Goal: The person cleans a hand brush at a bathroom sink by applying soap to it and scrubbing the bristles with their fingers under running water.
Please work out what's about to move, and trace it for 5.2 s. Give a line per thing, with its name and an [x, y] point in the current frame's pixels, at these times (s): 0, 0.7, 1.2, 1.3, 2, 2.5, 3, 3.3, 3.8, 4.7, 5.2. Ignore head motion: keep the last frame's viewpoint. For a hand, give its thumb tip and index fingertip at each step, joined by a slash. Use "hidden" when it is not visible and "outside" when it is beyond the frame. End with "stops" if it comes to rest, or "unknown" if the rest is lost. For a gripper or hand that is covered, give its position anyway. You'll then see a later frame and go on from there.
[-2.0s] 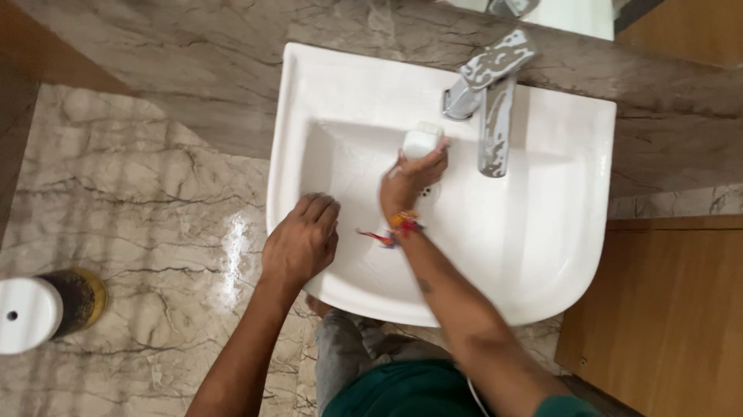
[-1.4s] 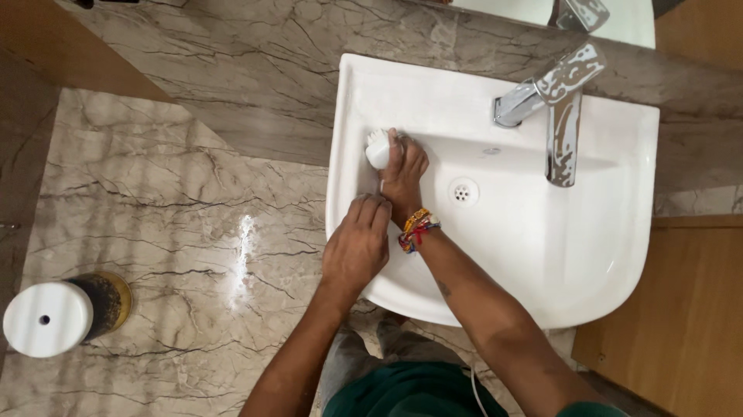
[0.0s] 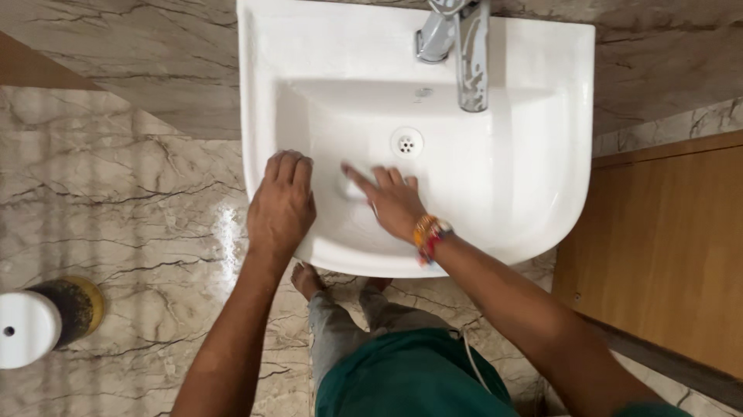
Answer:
white hand scrub brush: [358, 185] [447, 166] [278, 165] [274, 91] [267, 205] [271, 170] [443, 178] [490, 161] [469, 145] [449, 151] [438, 141]
chrome faucet lever: [450, 5] [450, 5] [450, 5] [450, 5] [450, 5] [450, 5] [450, 5] [450, 5] [450, 5] outside outside
left hand: [297, 183]/[303, 161] [289, 165]/[299, 147] [228, 187]/[246, 157] [222, 186]/[246, 159] [193, 172]/[248, 147] [229, 150]/[251, 135] [376, 170]/[380, 161] [454, 140]/[443, 124] outside/[472, 2] [526, 76]/[558, 8] [519, 39]/outside
right hand: [383, 196]/[358, 165] [432, 181]/[432, 142] [288, 181]/[260, 146] [285, 122]/[262, 75] [273, 225]/[246, 183] [272, 190]/[265, 133] [463, 172]/[434, 156] [507, 161]/[488, 144] [491, 133]/[466, 126] [470, 122]/[451, 122] [460, 117]/[445, 114]

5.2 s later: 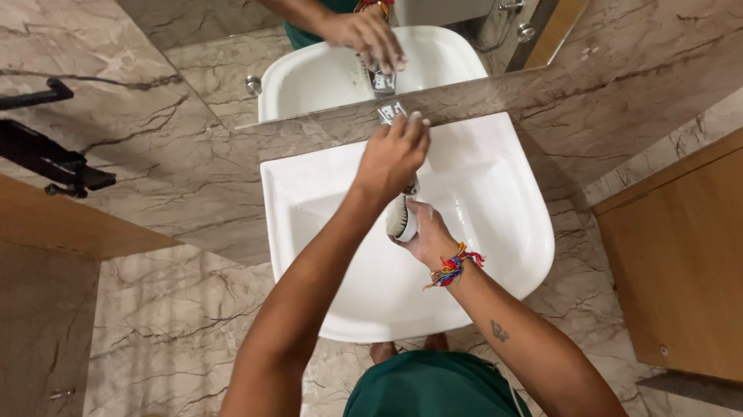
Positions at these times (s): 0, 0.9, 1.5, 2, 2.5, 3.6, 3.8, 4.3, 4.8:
white hand scrub brush: [401, 218] [400, 209] [412, 208] [401, 220] [408, 226] [418, 231] [414, 227] [409, 218] [413, 219]
left hand: [412, 147]/[421, 121] [364, 169]/[358, 154] [395, 180]/[419, 186] [386, 204]/[384, 206] [381, 213]/[398, 208] [391, 207]/[403, 195] [389, 207]/[398, 192] [403, 211]/[396, 196] [389, 209]/[407, 203]
right hand: [409, 198]/[400, 198] [411, 193]/[403, 191] [407, 220]/[424, 188] [396, 197]/[400, 185] [397, 195]/[392, 193] [422, 196]/[414, 198] [421, 190]/[415, 188] [423, 187]/[413, 185] [408, 213]/[421, 183]

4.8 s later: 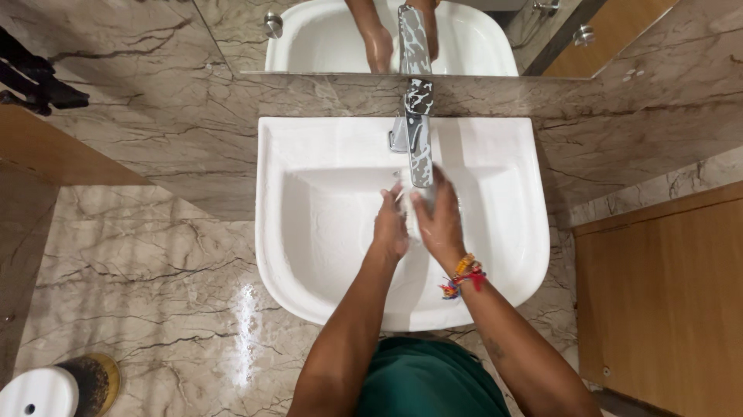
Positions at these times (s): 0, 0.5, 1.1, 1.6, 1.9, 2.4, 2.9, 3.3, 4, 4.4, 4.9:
white hand scrub brush: [411, 208] [404, 201] [385, 211] [385, 220] [400, 212] [413, 214] [400, 210] [394, 213] [406, 217] [411, 215] [404, 201]
left hand: [387, 193]/[407, 190] [371, 204]/[386, 203] [328, 218]/[340, 215] [358, 214]/[361, 204] [375, 209]/[373, 191] [401, 204]/[397, 182] [370, 203]/[377, 190] [341, 220]/[346, 212] [389, 198]/[385, 187] [395, 197]/[405, 182] [388, 192]/[395, 179]
right hand: [409, 202]/[429, 173] [400, 218]/[412, 189] [390, 224]/[378, 197] [385, 217]/[384, 201] [414, 199]/[391, 209] [434, 197]/[407, 197] [404, 213]/[407, 190] [404, 229]/[387, 198] [422, 211]/[406, 205] [428, 208]/[412, 200] [414, 202]/[414, 188]

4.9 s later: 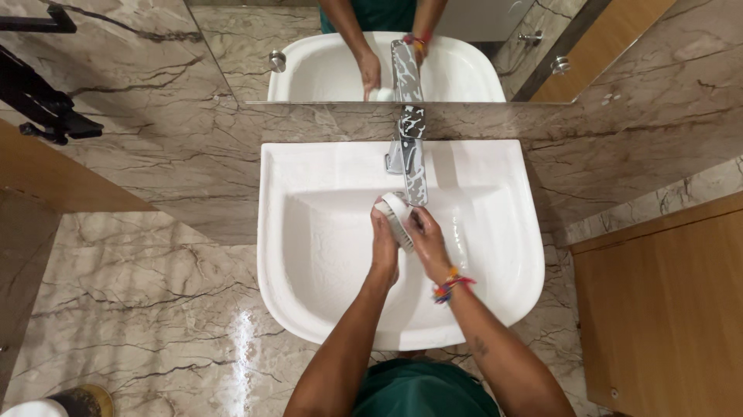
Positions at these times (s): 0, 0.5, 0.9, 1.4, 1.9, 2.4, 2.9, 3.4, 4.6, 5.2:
white hand scrub brush: [396, 220] [378, 215] [394, 221] [391, 219] [398, 229] [399, 237] [395, 230] [396, 224] [391, 232] [396, 227]
left hand: [380, 211]/[387, 198] [359, 204]/[379, 194] [377, 206]/[409, 208] [379, 213]/[399, 211] [387, 205]/[403, 206] [385, 232]/[404, 230] [385, 217]/[399, 222] [385, 213]/[395, 218] [375, 221]/[388, 214] [381, 221]/[386, 200]
right hand: [406, 220]/[405, 207] [397, 192]/[394, 197] [409, 221]/[401, 222] [395, 210]/[391, 203] [408, 208]/[400, 207] [407, 210]/[405, 207] [394, 199]/[393, 199] [399, 216]/[413, 200] [385, 244]/[391, 224] [399, 227]/[393, 210]

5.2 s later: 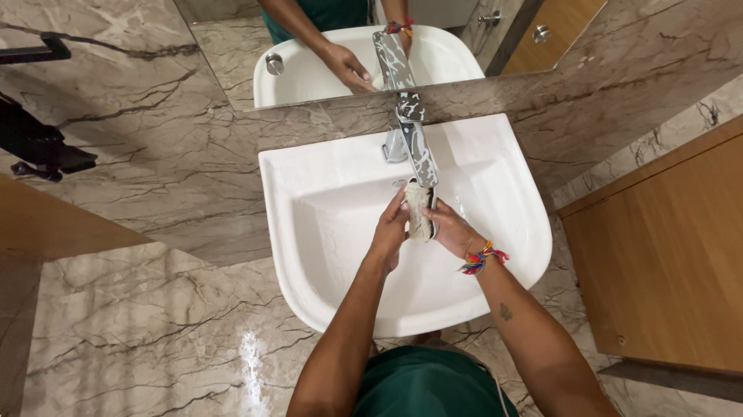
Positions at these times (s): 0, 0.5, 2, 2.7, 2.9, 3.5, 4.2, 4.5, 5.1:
white hand scrub brush: [420, 211] [415, 206] [417, 196] [415, 219] [413, 214] [422, 212] [417, 211] [414, 225] [415, 217]
left hand: [406, 207]/[405, 187] [408, 207]/[402, 185] [401, 195]/[414, 202] [404, 205]/[409, 203] [402, 208]/[407, 199] [412, 193]/[419, 196] [406, 193]/[420, 196] [406, 199]/[420, 207] [401, 198]/[405, 191]
right hand: [423, 210]/[413, 196] [423, 205]/[411, 190] [430, 185]/[412, 186] [407, 226]/[425, 188] [408, 220]/[429, 184] [432, 173]/[426, 179] [422, 184]/[427, 180] [420, 180]/[415, 183] [430, 192]/[409, 190]

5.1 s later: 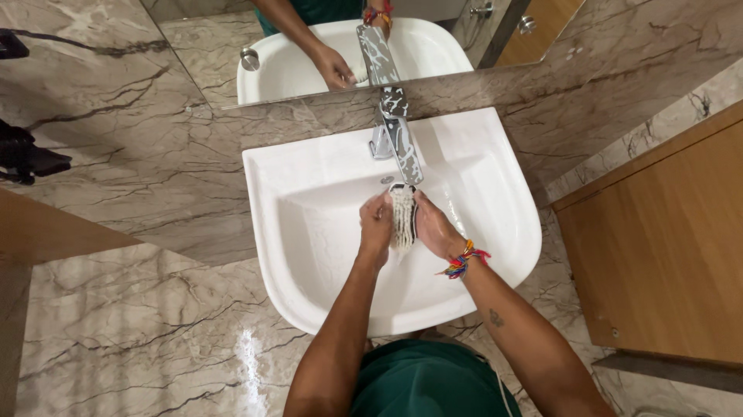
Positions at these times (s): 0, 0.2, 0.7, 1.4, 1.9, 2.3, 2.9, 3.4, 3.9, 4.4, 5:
white hand scrub brush: [404, 217] [397, 209] [406, 218] [400, 208] [395, 206] [399, 198] [397, 203] [419, 202] [463, 192] [531, 196] [551, 250]
left hand: [389, 198]/[394, 190] [378, 199]/[384, 189] [365, 219]/[365, 212] [388, 203]/[388, 184] [369, 206]/[369, 189] [394, 201]/[388, 183] [384, 192]/[393, 183] [397, 195]/[405, 190] [429, 219]/[422, 214] [517, 234]/[504, 218] [562, 271]/[541, 250]
right hand: [418, 192]/[397, 189] [396, 213]/[399, 178] [406, 240]/[399, 209] [408, 216]/[402, 191] [407, 207]/[396, 184] [406, 200]/[406, 182] [413, 183]/[409, 189] [418, 216]/[436, 196] [463, 211]/[476, 188] [534, 210]/[537, 185] [558, 250]/[550, 242]

